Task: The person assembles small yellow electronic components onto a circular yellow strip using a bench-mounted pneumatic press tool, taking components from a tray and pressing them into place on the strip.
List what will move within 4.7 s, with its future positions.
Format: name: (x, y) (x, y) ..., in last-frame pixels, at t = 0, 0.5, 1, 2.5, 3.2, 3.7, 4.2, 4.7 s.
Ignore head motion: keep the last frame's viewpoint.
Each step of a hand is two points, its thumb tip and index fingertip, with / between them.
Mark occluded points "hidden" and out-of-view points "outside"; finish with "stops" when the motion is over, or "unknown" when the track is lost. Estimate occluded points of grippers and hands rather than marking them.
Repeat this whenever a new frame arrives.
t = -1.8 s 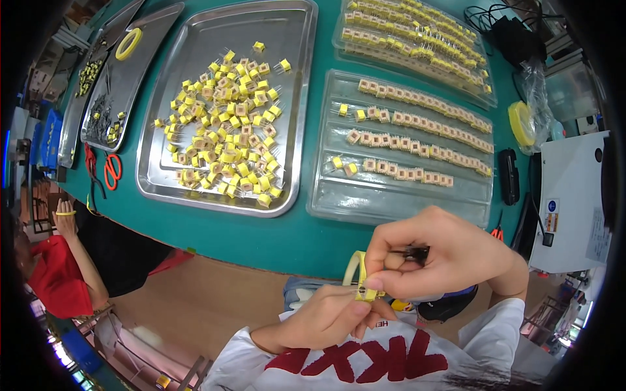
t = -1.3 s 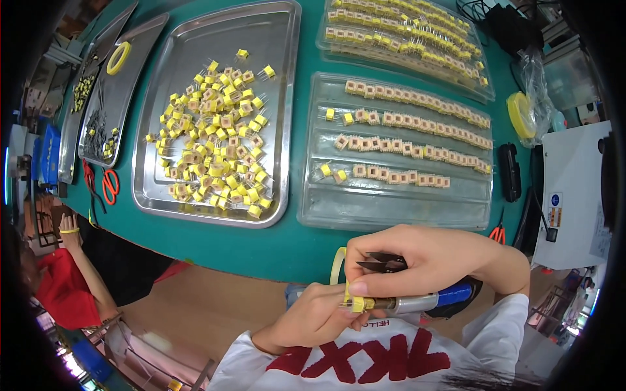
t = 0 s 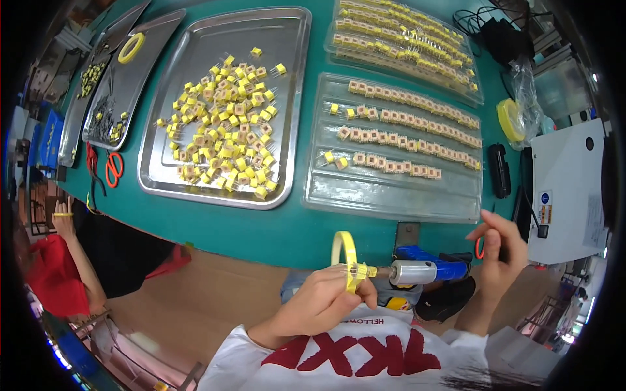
yellow tape roll: (343, 260) (347, 268) (350, 257) (341, 255) (342, 271) (343, 290) (342, 275) (345, 270)
black thread snips: (494, 260) (511, 282) hidden hidden hidden (429, 292) hidden hidden
small yellow pinned component: (359, 272) (352, 255) (354, 255) (367, 252) (362, 254) (359, 263) (362, 255) (363, 254)
black crank handle of the winding tool: hidden (482, 253) (473, 264) hidden hidden (494, 223) hidden hidden
left hand: (361, 293)/(365, 298) (349, 297)/(355, 292) (355, 280)/(359, 289) (349, 278)/(355, 286) (350, 294)/(351, 305) (351, 320)/(354, 325) (351, 300)/(353, 307) (351, 289)/(356, 303)
right hand: (480, 233)/(473, 220) (510, 257)/(506, 248) (505, 274)/(501, 277) (425, 284)/(450, 259) (414, 271)/(426, 248) (419, 252)/(433, 252) (408, 274)/(428, 252) (410, 281)/(427, 248)

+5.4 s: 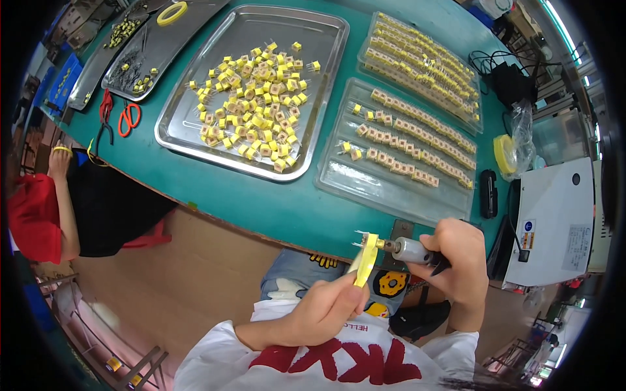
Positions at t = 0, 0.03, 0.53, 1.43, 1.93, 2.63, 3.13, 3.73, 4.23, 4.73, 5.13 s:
yellow tape roll: (362, 266) (360, 265) (358, 244) (353, 229) (351, 230) (330, 204) (174, 128) (331, 288) (330, 277) (316, 280) (306, 284)
black thread snips: (439, 267) (440, 269) (440, 248) hidden hidden (431, 278) (468, 198) (415, 340) (405, 303) (399, 298) (397, 296)
small yellow pinned component: (434, 182) (434, 182) (434, 182) (434, 182) (434, 182) (434, 182) (434, 182) (378, 335) (363, 310) (369, 311) (366, 307)
black crank handle of the winding tool: (473, 226) (474, 228) hidden hidden hidden hidden (451, 260) stops
left hand: (359, 287)/(358, 308) (358, 286)/(357, 306) (361, 263)/(357, 281) (352, 246)/(358, 265) (355, 253)/(359, 265) (369, 254)/(354, 217) (186, 152)/(185, 141) (349, 349)/(374, 307) (367, 322)/(372, 301) (366, 310)/(374, 301) (361, 303)/(370, 297)
right hand: (409, 255)/(428, 241) (409, 259)/(428, 243) (416, 265)/(418, 248) (408, 274)/(423, 238) (397, 274)/(393, 248) (427, 279)/(443, 261) (454, 198)/(463, 182) (403, 335)/(395, 320) (379, 314)/(380, 297) (372, 313)/(374, 299) (370, 310)/(369, 296)

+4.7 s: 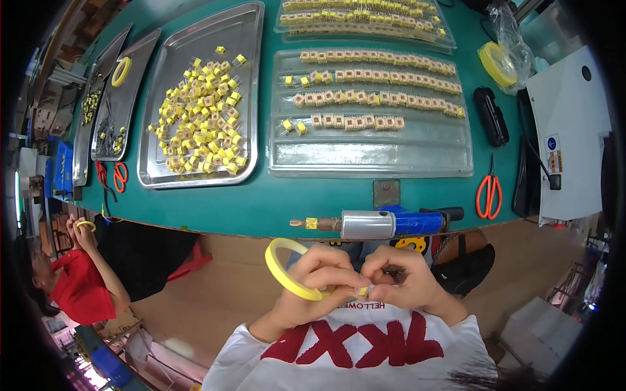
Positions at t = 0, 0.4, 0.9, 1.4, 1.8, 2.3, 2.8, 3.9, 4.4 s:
yellow tape roll: (294, 269) (285, 275) (283, 283) (290, 272) (285, 275) (282, 275) (292, 263) (293, 277) (293, 268)
black thread snips: (393, 273) (391, 271) (387, 274) (386, 274) (391, 270) (390, 275) (396, 306) (390, 277) (396, 281)
small yellow pinned component: (362, 291) (358, 287) (358, 287) (358, 295) (359, 290) (359, 286) (348, 286) (363, 290) (360, 292)
left hand: (362, 290)/(362, 281) (354, 283)/(355, 278) (350, 283)/(354, 280) (360, 293)/(355, 284) (357, 288)/(353, 281) (354, 287)/(351, 277) (360, 301)/(348, 274) (357, 287)/(357, 282) (362, 293)/(354, 281)
right hand: (362, 294)/(361, 278) (359, 291)/(356, 276) (357, 292)/(355, 277) (358, 306)/(356, 284) (364, 298)/(360, 281) (363, 296)/(358, 277) (366, 295)/(359, 280) (368, 293)/(366, 272) (376, 298)/(365, 275)

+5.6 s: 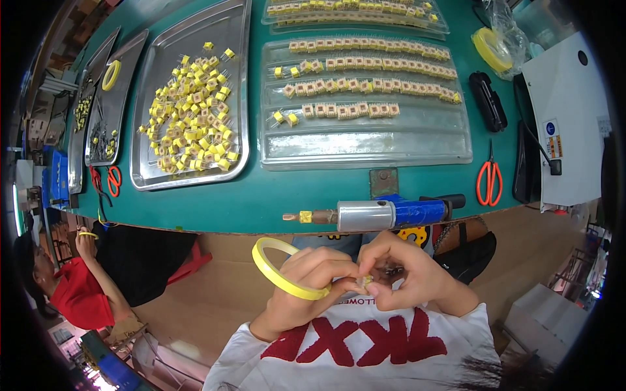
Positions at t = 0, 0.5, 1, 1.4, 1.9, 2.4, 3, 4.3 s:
yellow tape roll: (289, 268) (282, 261) (239, 249) (236, 213) (235, 213) (255, 222) (305, 255) (302, 220)
black thread snips: (393, 273) (407, 304) (396, 308) (416, 272) (398, 279) (376, 292) (364, 305) (330, 176)
small yellow pinned component: (366, 282) (351, 293) (317, 266) (295, 221) (306, 217) (316, 210) (316, 210) (314, 239)
left hand: (359, 284)/(356, 271) (352, 300)/(347, 284) (329, 272)/(315, 255) (304, 215)/(289, 205) (302, 212)/(293, 202) (316, 239)/(307, 211) (335, 289)/(337, 267) (314, 239)/(337, 235)
right hand: (368, 293)/(365, 271) (365, 298)/(363, 293) (358, 304)/(353, 289) (386, 281)/(386, 247) (361, 275)/(354, 254) (329, 281)/(320, 260) (340, 287)/(320, 277) (304, 214)/(320, 212)

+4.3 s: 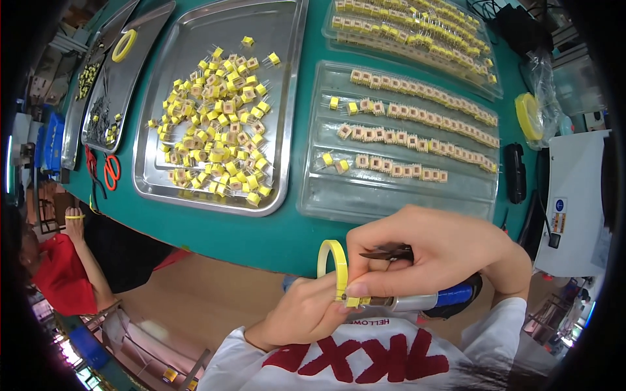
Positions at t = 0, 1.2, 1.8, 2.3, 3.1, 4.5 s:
yellow tape roll: (333, 270) (341, 268) (341, 262) (342, 275) (342, 258) (347, 254)
black thread snips: (388, 254) (412, 297) (480, 313) (512, 317) hidden hidden
small yellow pinned component: (352, 301) (348, 294) (351, 277) (344, 263) (352, 268) (365, 268)
black crank handle of the winding tool: (475, 289) (475, 289) (475, 289) (489, 296) (481, 255) hidden
left hand: (346, 294)/(362, 287) (356, 299)/(371, 287) (347, 294)/(368, 289) (341, 305)/(347, 308) (346, 285)/(353, 290) (338, 278)/(354, 284)
right hand: (360, 292)/(370, 285) (369, 305)/(367, 295) (481, 253)/(479, 232) (521, 287)/(516, 280) (479, 232)/(485, 233) (475, 302)/(503, 293)

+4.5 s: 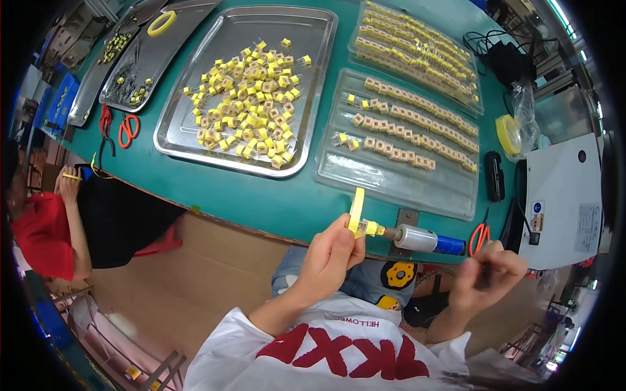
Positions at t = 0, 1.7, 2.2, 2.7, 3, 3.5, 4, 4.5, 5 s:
yellow tape roll: (356, 212) (185, 124) (357, 272) (349, 269) (346, 271) (332, 271) (329, 275) (344, 271) (338, 269)
black thread snips: hidden (452, 174) (441, 323) (419, 297) (410, 296) (409, 291) (409, 292) (409, 295) (407, 290)
small yellow pinned component: (430, 165) (430, 165) (400, 320) (375, 306) (373, 309) (375, 302) (377, 301) (373, 307) (376, 300)
left hand: (350, 228)/(359, 248) (225, 128)/(202, 112) (367, 328)/(376, 303) (379, 312)/(385, 295) (372, 309)/(379, 296) (370, 297)/(377, 289) (369, 293)/(375, 292) (372, 303)/(377, 292) (370, 297)/(379, 286)
right hand: (468, 260)/(492, 249) (439, 175)/(446, 159) (416, 318)/(410, 299) (393, 308)/(394, 290) (384, 309)/(380, 296) (387, 301)/(378, 292) (385, 302)/(380, 294) (380, 314)/(378, 296) (379, 309)/(379, 289)

